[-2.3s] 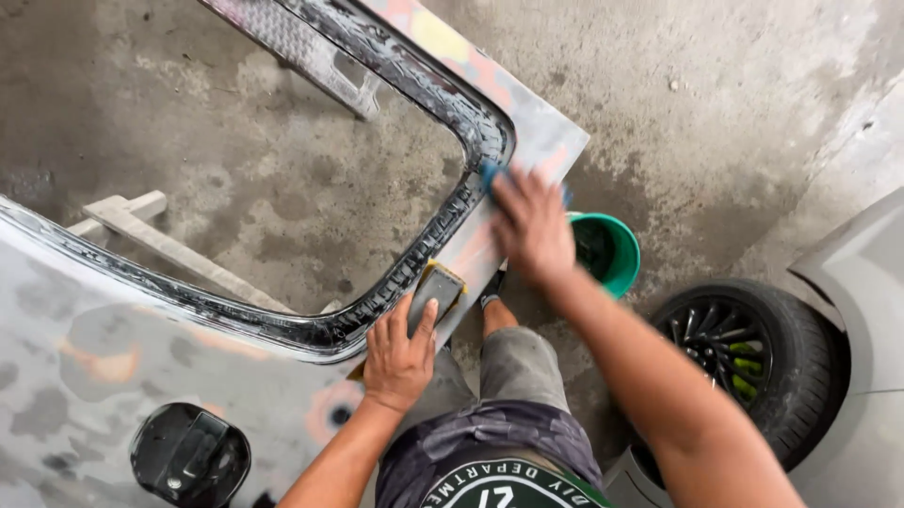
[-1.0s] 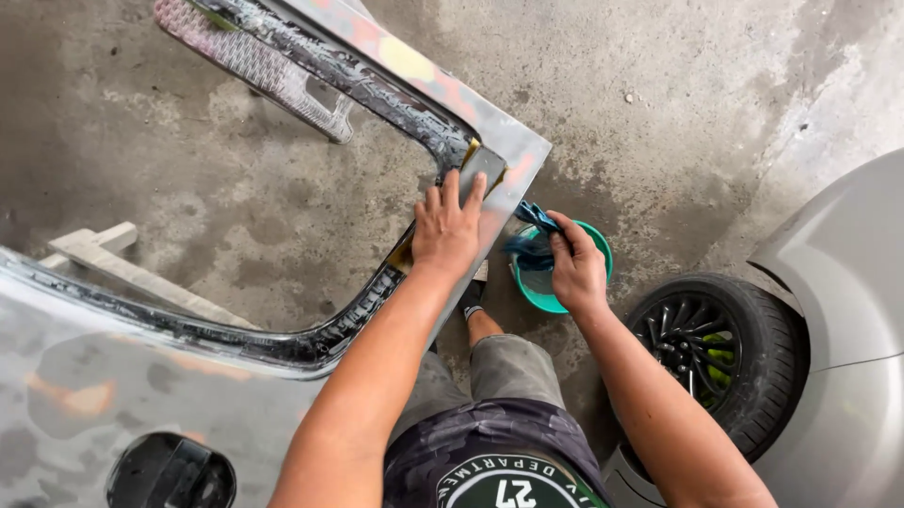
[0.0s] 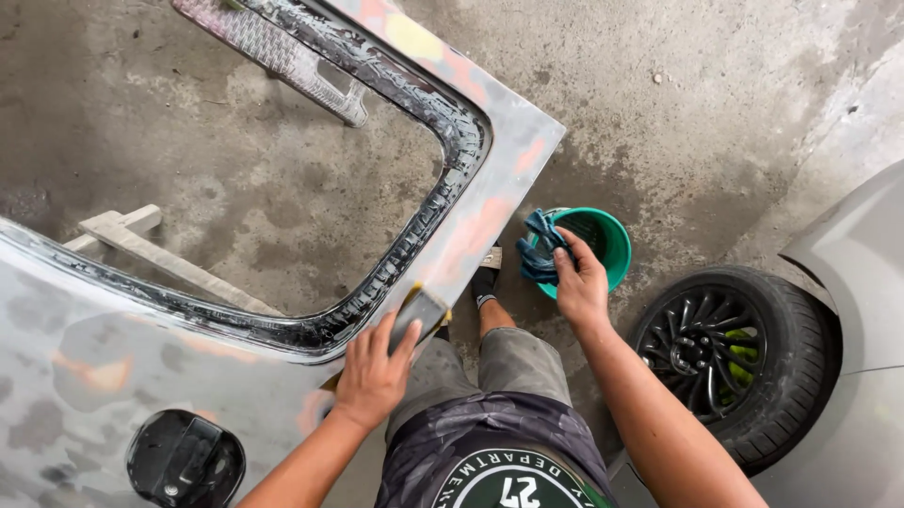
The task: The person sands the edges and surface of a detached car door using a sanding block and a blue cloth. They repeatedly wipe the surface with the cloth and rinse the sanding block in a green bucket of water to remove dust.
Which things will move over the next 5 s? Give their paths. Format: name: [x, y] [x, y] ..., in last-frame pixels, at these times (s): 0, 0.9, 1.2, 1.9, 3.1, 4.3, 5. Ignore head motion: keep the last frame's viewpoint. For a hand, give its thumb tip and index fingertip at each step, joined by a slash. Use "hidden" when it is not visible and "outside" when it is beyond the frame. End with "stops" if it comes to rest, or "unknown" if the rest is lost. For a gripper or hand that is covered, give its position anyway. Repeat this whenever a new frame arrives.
long grey sanding block: [393, 343] [437, 283] [473, 190] [494, 182] [447, 244] [390, 364] [273, 460]
blue cloth: [541, 247] [542, 250] [555, 250] [563, 243] [546, 174] [561, 116] [396, 288]
left hand: [413, 346]/[421, 312] [452, 290]/[468, 259] [482, 202]/[503, 161] [499, 203]/[526, 167] [467, 251]/[474, 217] [404, 379]/[409, 344] [303, 458]/[275, 434]
right hand: [556, 251]/[555, 231] [558, 252]/[558, 232] [569, 254]/[571, 235] [579, 247]/[581, 226] [552, 178]/[559, 158] [561, 154]/[573, 120] [406, 325]/[410, 288]

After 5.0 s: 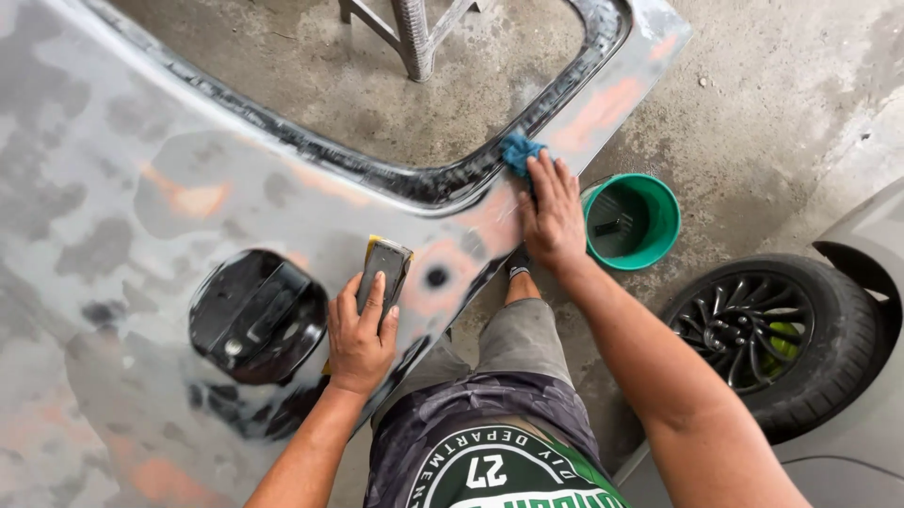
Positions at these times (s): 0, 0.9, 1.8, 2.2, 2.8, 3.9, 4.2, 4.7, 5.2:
long grey sanding block: [370, 303] [244, 381] [461, 265] [512, 210] [570, 206] [624, 186] [625, 185] [613, 178] [605, 216]
blue cloth: [523, 155] [383, 310] [617, 212] [628, 144] [629, 164] [659, 175] [640, 167] [650, 179] [634, 160]
left hand: [395, 312]/[381, 273] [269, 387]/[270, 355] [485, 250]/[481, 215] [529, 192]/[521, 165] [579, 187]/[573, 181] [628, 172]/[621, 163] [630, 171]/[622, 163] [618, 161]/[613, 153] [606, 185]/[614, 181]
right hand: [523, 195]/[534, 159] [406, 333]/[401, 308] [636, 225]/[646, 204] [629, 156]/[644, 165] [636, 173]/[646, 168] [677, 193]/[673, 186] [638, 175]/[644, 168] [658, 210]/[650, 208] [642, 133]/[650, 148]

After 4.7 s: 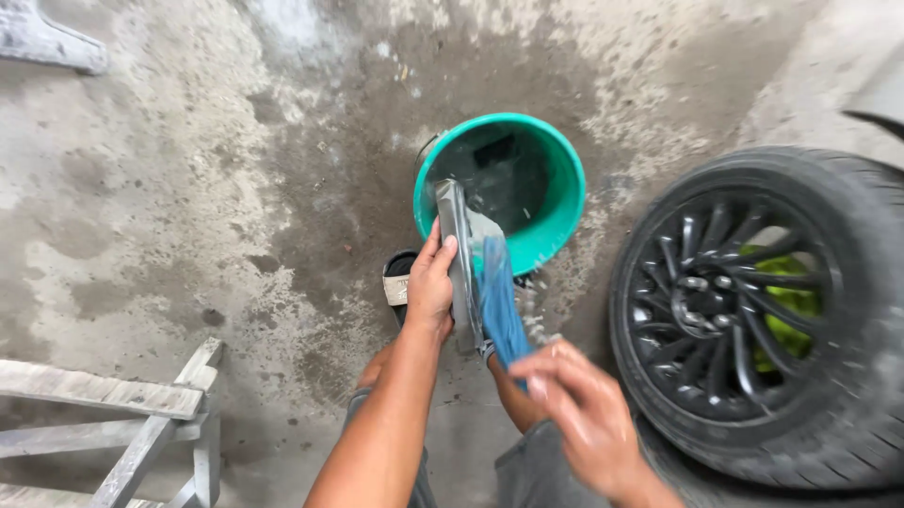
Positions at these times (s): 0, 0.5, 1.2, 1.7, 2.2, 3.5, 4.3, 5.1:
long grey sanding block: [459, 265] [447, 392] outside [333, 479] [131, 449] outside outside outside
blue cloth: [500, 303] [449, 298] [397, 492] outside [16, 341] [17, 228] outside outside
left hand: [453, 239]/[448, 213] [429, 336]/[445, 311] [367, 493]/[395, 434] [301, 454]/[326, 392] [81, 421]/[80, 364] outside outside [25, 203]/outside
right hand: [529, 381]/[514, 372] [440, 246]/[475, 257] [364, 507]/[418, 453] outside/[415, 478] [75, 413]/[38, 350] [63, 216]/[28, 256] outside outside

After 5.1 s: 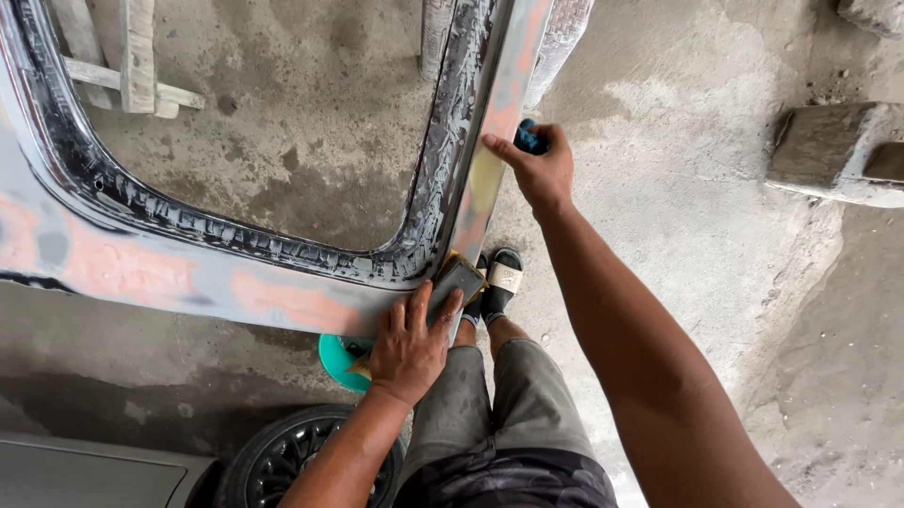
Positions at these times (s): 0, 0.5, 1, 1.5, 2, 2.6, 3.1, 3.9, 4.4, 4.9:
long grey sanding block: [424, 313] [443, 288] [498, 42] [484, 21] [462, 134] [465, 177] [509, 21] outside outside [477, 111]
blue cloth: [530, 137] [518, 210] [530, 158] [539, 142] [535, 143] [545, 132] [562, 101] [549, 58] [550, 64] [536, 51]
left hand: [446, 324]/[457, 288] [458, 298]/[473, 259] [520, 55]/outside [511, 37]/outside [485, 146]/[480, 89] [482, 187]/[486, 136] [527, 33]/outside [522, 6]/outside outside [503, 124]/[501, 65]
right hand: [487, 143]/[527, 136] [523, 205]/[527, 216] [534, 160]/[536, 165] [540, 146]/[542, 150] [539, 143]/[540, 148] [557, 127]/[555, 132] [569, 102]/[567, 105] [541, 73]/[539, 45] [541, 73]/[537, 53] [533, 70]/[536, 48]

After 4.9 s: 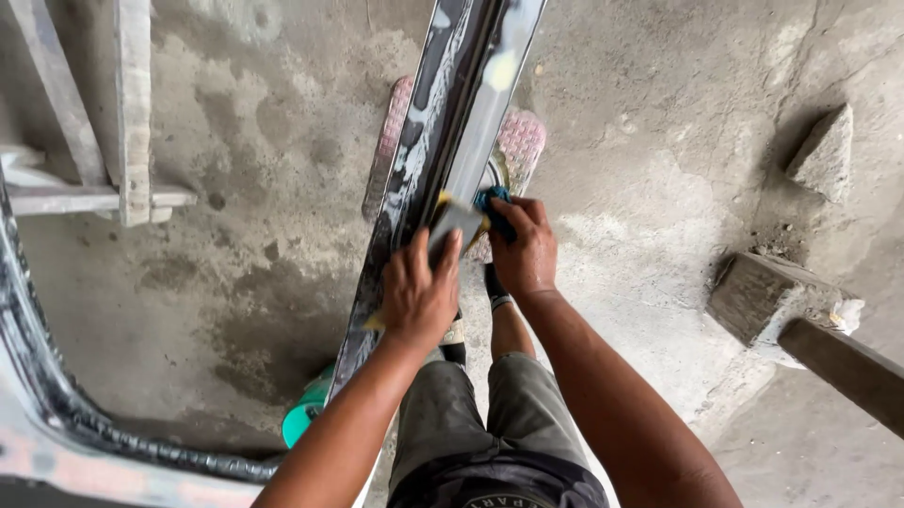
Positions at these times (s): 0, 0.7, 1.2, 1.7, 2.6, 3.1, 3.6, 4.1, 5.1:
long grey sanding block: [428, 264] [457, 195] [448, 209] [458, 193] [476, 104] [460, 168] [442, 223] [442, 224] [413, 305]
blue cloth: [493, 207] [501, 214] [494, 209] [502, 213] [493, 213] [502, 212] [494, 211] [498, 210] [462, 210]
left hand: [454, 270]/[453, 232] [479, 198]/[484, 148] [472, 216]/[477, 167] [482, 202]/[489, 150] [497, 116]/[509, 51] [485, 169]/[487, 118] [470, 228]/[467, 180] [469, 228]/[471, 182] [437, 312]/[438, 277]
right hand: [488, 224]/[493, 205] [491, 226]/[495, 208] [490, 227]/[495, 207] [492, 225]/[495, 208] [489, 227]/[491, 207] [491, 224]/[493, 207] [491, 228]/[494, 207] [491, 227]/[494, 205] [474, 227]/[460, 197]

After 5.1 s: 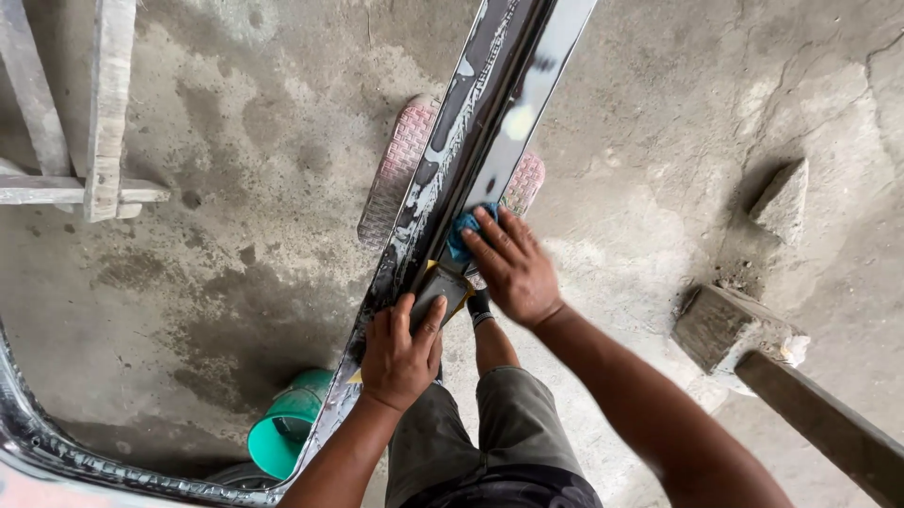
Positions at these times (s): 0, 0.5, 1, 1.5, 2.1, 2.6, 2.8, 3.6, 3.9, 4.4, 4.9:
long grey sanding block: [415, 323] [415, 327] [321, 453] [265, 507] [285, 496] [295, 485] [328, 488] outside outside outside outside
blue cloth: [470, 231] [516, 94] [441, 276] [356, 448] [382, 370] [415, 431] [463, 463] outside outside [353, 468] outside
left hand: [438, 330]/[443, 297] [438, 330]/[443, 298] [345, 459]/[349, 431] [291, 499]/[263, 481] [311, 485]/[290, 469] [319, 482]/[302, 451] [348, 472]/[331, 438] outside/[342, 496] outside outside/[269, 487] outside/[206, 500]
right hand: [480, 248]/[471, 219] [514, 119]/[519, 74] [442, 302]/[434, 270] [373, 464]/[344, 449] [396, 382]/[377, 367] [426, 447]/[418, 425] [470, 472]/[473, 447] outside outside [372, 477]/[374, 443] outside

